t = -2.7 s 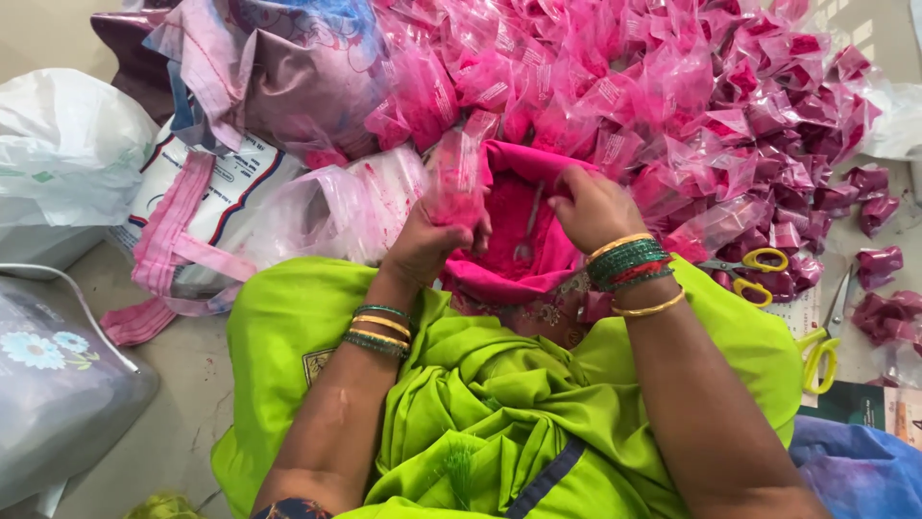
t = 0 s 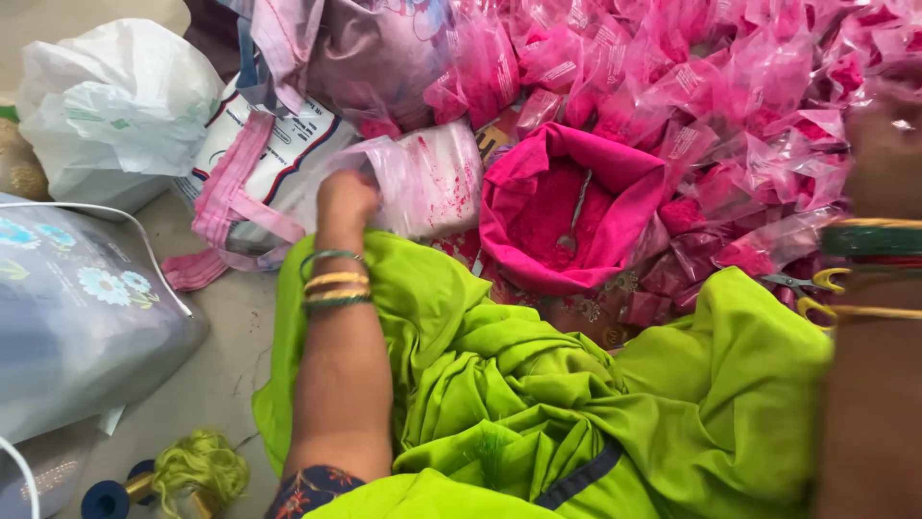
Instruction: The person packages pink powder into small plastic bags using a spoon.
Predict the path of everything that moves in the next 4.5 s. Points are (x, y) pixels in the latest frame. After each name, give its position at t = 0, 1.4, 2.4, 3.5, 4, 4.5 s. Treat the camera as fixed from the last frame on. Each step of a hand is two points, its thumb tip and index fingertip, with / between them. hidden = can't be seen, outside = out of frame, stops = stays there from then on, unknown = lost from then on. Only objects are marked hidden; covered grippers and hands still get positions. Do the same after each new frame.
small clear plastic bag: hidden (516, 204) (532, 184) (505, 230) (519, 222) (528, 203)
left hand: (367, 194)/(369, 189) (524, 232)/(517, 243) (496, 183)/(498, 189) (513, 190)/(505, 199) (535, 267)/(544, 173) (533, 235)/(541, 171)

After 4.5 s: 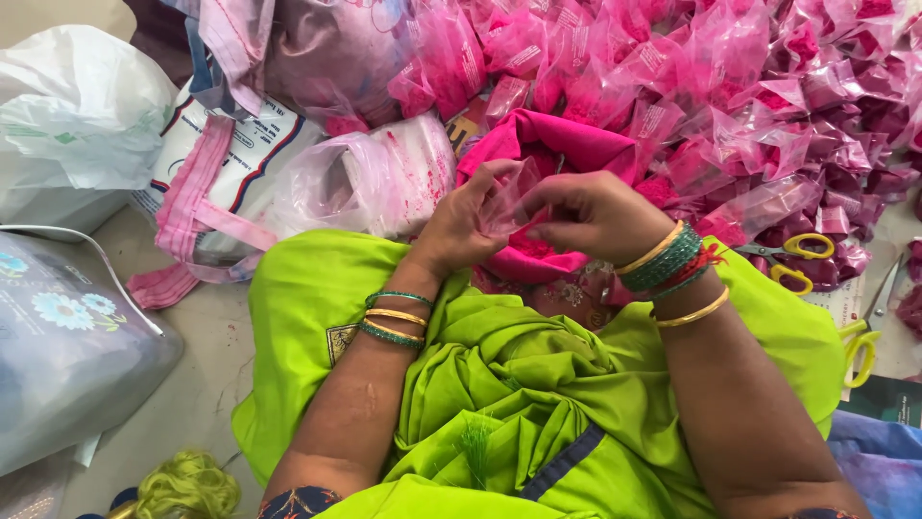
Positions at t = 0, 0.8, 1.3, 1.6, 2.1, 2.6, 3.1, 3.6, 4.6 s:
metal spoon: (558, 167) (549, 202) (555, 196) (559, 192) (569, 189) (611, 175) (603, 159) (553, 191) (577, 184)
small clear plastic bag: (507, 199) (503, 191) (496, 191) (493, 186) (489, 178) (496, 180) (500, 183) (500, 178) (500, 175)
left hand: (515, 231)/(517, 165) (502, 230)/(504, 162) (499, 226)/(497, 160) (497, 222)/(490, 157) (494, 213)/(478, 149) (495, 212)/(490, 151) (496, 214)/(493, 156) (493, 213)/(489, 152) (492, 207)/(487, 151)
right hand: (542, 238)/(523, 217) (556, 162)/(570, 156) (556, 165)/(568, 159) (572, 173)/(577, 168) (593, 175)/(599, 170) (657, 163)/(666, 160) (657, 144)/(665, 139) (568, 213)/(570, 206) (592, 175)/(590, 167)

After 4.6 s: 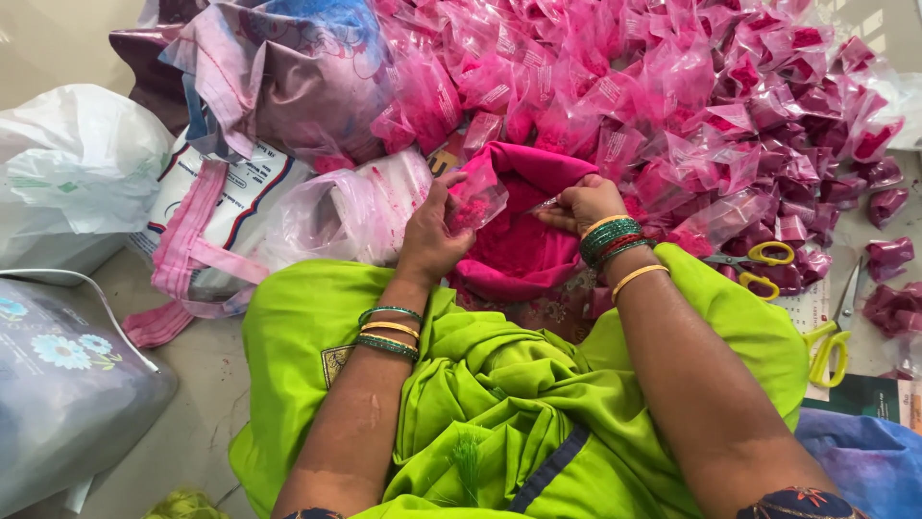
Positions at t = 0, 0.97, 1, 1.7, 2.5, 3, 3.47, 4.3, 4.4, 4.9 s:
metal spoon: (549, 203) (572, 169) (569, 168) (562, 186) (541, 206) (561, 194) (539, 164) (543, 216) (538, 217) (527, 213)
right hand: (562, 194)/(561, 188) (617, 156)/(628, 153) (613, 157)/(624, 154) (596, 163)/(603, 160) (556, 197)/(563, 189) (600, 177)/(605, 172) (583, 156)/(594, 156) (548, 204)/(547, 206) (542, 208)/(540, 209) (543, 202)/(551, 196)

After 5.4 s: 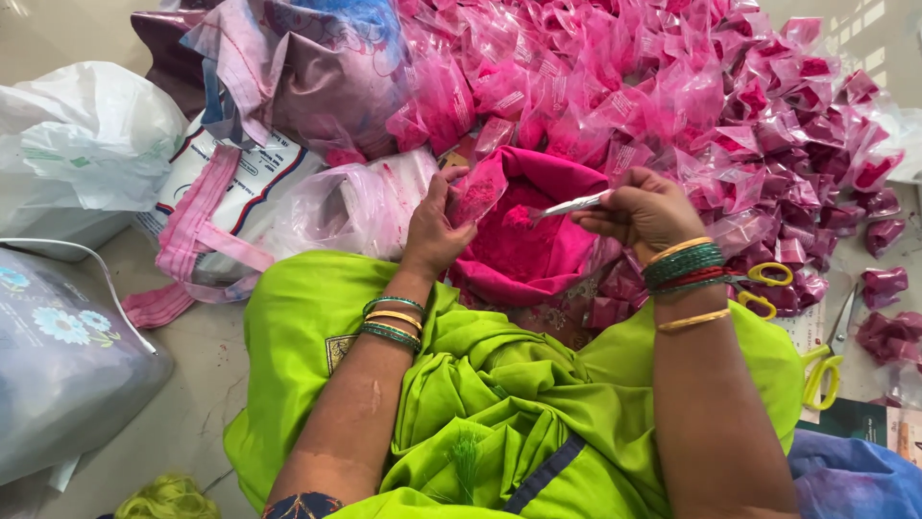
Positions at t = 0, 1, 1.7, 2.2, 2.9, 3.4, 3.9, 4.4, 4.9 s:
metal spoon: (568, 206) (528, 176) (545, 230) (545, 230) (545, 230) (545, 230) (546, 226) (543, 229) (535, 217)
small clear plastic bag: (477, 192) (477, 194) (468, 196) (507, 208) (506, 223) (487, 199) (475, 185) (443, 162) (451, 168)
left hand: (474, 221)/(462, 170) (486, 223)/(471, 171) (489, 226)/(474, 173) (500, 263)/(512, 227) (500, 276)/(518, 228) (492, 246)/(493, 199) (485, 233)/(482, 191) (468, 193)/(457, 170) (476, 200)/(456, 172)
right hand: (606, 193)/(615, 192) (564, 199)/(563, 199) (574, 215)/(594, 175) (525, 221)/(529, 211) (540, 220)/(529, 208) (587, 179)/(587, 162) (569, 207)/(568, 187) (561, 201)/(570, 198) (551, 205)/(561, 197)

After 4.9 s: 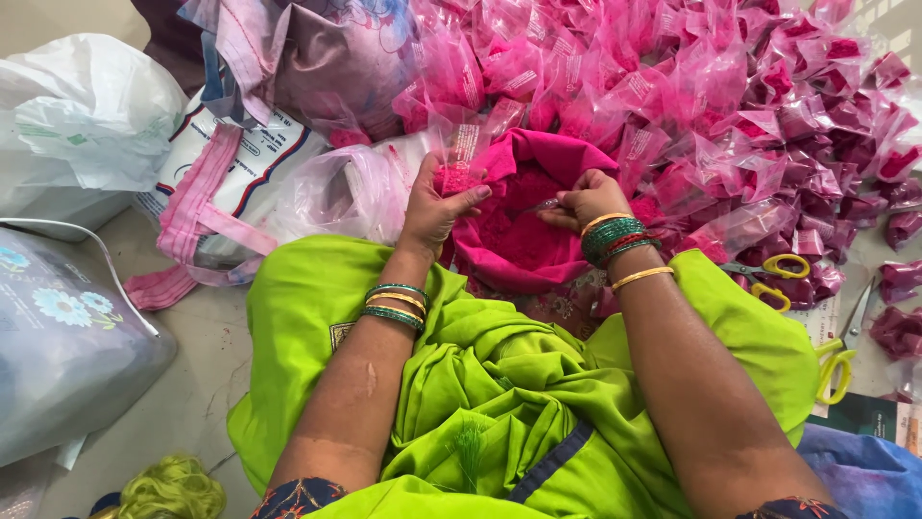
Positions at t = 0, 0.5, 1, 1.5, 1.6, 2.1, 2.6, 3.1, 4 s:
metal spoon: (545, 206) (550, 213) (596, 187) (609, 166) (607, 166) (616, 159) (616, 159) (579, 167) (590, 129)
small clear plastic bag: (460, 154) (469, 159) (487, 170) (496, 181) (500, 182) (506, 183) (514, 187) (513, 187) (476, 167)
left hand: (485, 188)/(465, 159) (486, 194)/(466, 158) (493, 207)/(479, 167) (497, 217)/(488, 175) (497, 220)/(490, 175) (495, 219)/(492, 173) (499, 220)/(502, 180) (498, 218)/(502, 178) (483, 217)/(478, 173)
right hand: (562, 194)/(572, 186) (581, 198)/(593, 191) (658, 171)/(668, 167) (678, 151)/(686, 152) (674, 150)/(681, 150) (680, 145)/(690, 147) (679, 145)/(686, 148) (625, 156)/(634, 156) (637, 148)/(650, 155)

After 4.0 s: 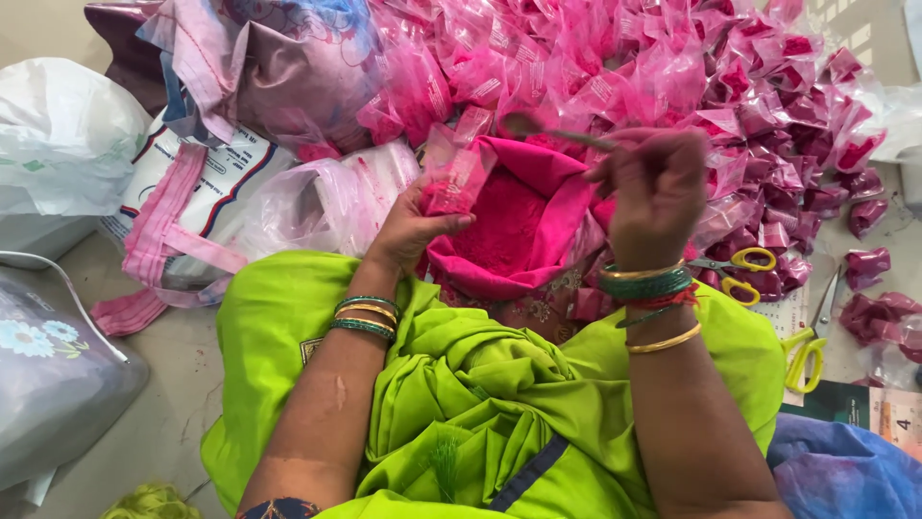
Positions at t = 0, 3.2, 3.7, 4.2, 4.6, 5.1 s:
metal spoon: (562, 136) (525, 239) stops
small clear plastic bag: hidden hidden hidden (467, 220) (504, 173) (502, 176)
left hand: (464, 223)/(458, 179) (335, 205)/(328, 202) (319, 194)/(321, 198) (467, 218)/(468, 230) (474, 213)/(482, 207) (452, 191)/(447, 192)
right hand: (609, 152)/(621, 159) (779, 104)/(772, 91) (539, 193)/(538, 180) (507, 184)/(493, 155) (539, 154)/(544, 154) (537, 170)/(541, 164)

